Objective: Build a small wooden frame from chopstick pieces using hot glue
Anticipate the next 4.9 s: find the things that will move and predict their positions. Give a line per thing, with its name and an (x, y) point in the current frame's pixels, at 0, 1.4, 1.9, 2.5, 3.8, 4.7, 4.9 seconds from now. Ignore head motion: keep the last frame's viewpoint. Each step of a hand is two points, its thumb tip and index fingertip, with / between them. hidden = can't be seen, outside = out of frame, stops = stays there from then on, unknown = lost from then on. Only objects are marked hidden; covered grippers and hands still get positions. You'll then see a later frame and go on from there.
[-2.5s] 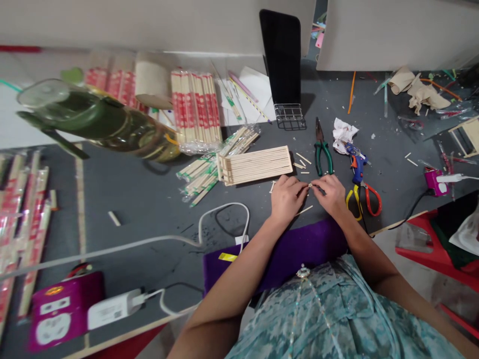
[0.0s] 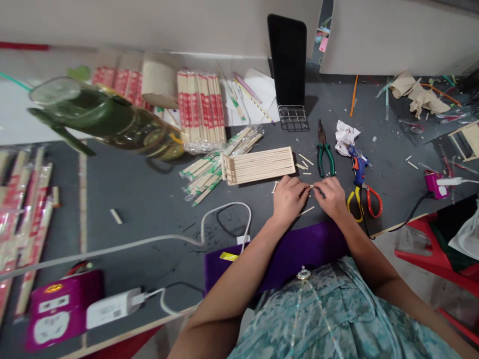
blue hot glue gun: (358, 165) (358, 165) (362, 160) (373, 154) (391, 155) (346, 194) (343, 193)
left hand: (310, 187)/(310, 188) (285, 182)/(288, 176) (283, 186)/(283, 175) (284, 181)/(285, 172) (345, 149)/(346, 147) (295, 183)/(294, 178) (307, 189)/(303, 183)
right hand: (315, 187)/(312, 187) (370, 184)/(373, 182) (358, 170)/(360, 170) (364, 166)/(375, 162) (380, 168)/(385, 161) (336, 207)/(338, 208) (333, 207)/(336, 208)

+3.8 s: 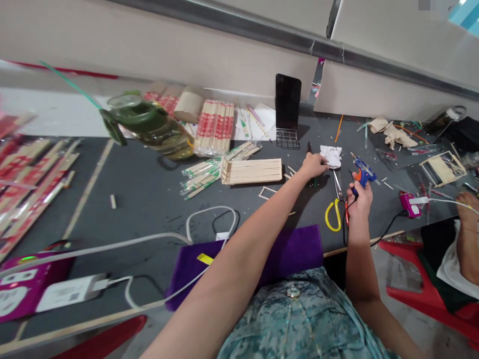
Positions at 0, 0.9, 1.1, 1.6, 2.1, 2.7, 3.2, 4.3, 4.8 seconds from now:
blue hot glue gun: (364, 173) (322, 203) (319, 202) stops
left hand: (328, 168)/(329, 166) (278, 190)/(278, 186) (290, 198)/(286, 192) (293, 199)/(292, 194) stops
right hand: (353, 182)/(359, 177) (313, 214)/(316, 216) (310, 214)/(314, 217) (310, 215)/(313, 216) (309, 214)/(312, 216) (309, 214)/(312, 214) stops

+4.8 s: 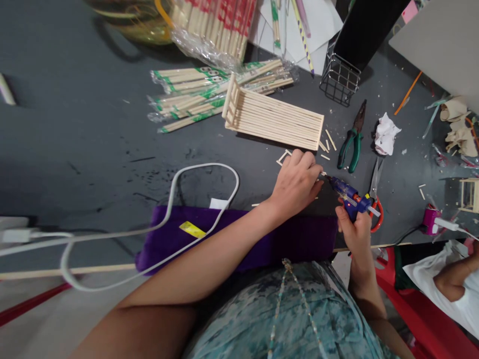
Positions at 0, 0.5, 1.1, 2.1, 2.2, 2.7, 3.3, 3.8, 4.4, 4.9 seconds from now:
blue hot glue gun: (350, 196) (353, 197) (357, 197) (379, 194) (387, 193) (386, 189) (357, 208) (343, 206) (338, 205) (337, 203)
left hand: (322, 180)/(321, 174) (322, 180)/(321, 174) (318, 179)/(320, 175) (312, 177)/(313, 177) (313, 178)/(313, 180) (313, 175)/(314, 179) (315, 177)/(318, 173) (320, 176)/(322, 172) (319, 175)/(320, 173) (321, 174)/(319, 175)
right hand: (338, 208)/(337, 202) (338, 210)/(337, 206) (341, 209)/(338, 210) (386, 202)/(370, 193) (392, 202)/(380, 195) (392, 199)/(383, 194) (349, 218)/(350, 208) (337, 215)/(344, 206) (333, 214)/(337, 206) (333, 212)/(336, 204)

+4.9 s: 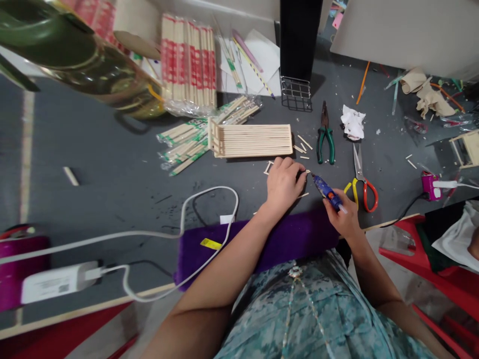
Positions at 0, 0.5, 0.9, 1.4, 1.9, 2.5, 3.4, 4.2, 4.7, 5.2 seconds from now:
blue hot glue gun: (327, 191) (328, 190) (326, 189) (326, 188) (328, 189) (364, 172) (369, 167) (368, 171) stops
right hand: (326, 201)/(327, 193) (326, 198)/(327, 191) (325, 198)/(326, 191) (326, 197)/(326, 191) (325, 197)/(327, 191) (359, 182)/(356, 178) (369, 172)/(387, 167) (313, 173)/(311, 173) stops

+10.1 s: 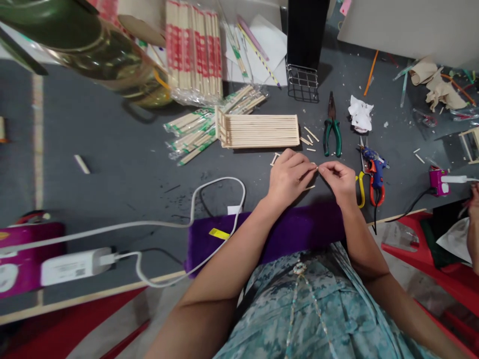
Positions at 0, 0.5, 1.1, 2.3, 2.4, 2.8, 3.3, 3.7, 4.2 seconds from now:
left hand: (317, 168)/(318, 169) (309, 166)/(312, 161) (311, 163)/(313, 162) (311, 163)/(313, 164) stops

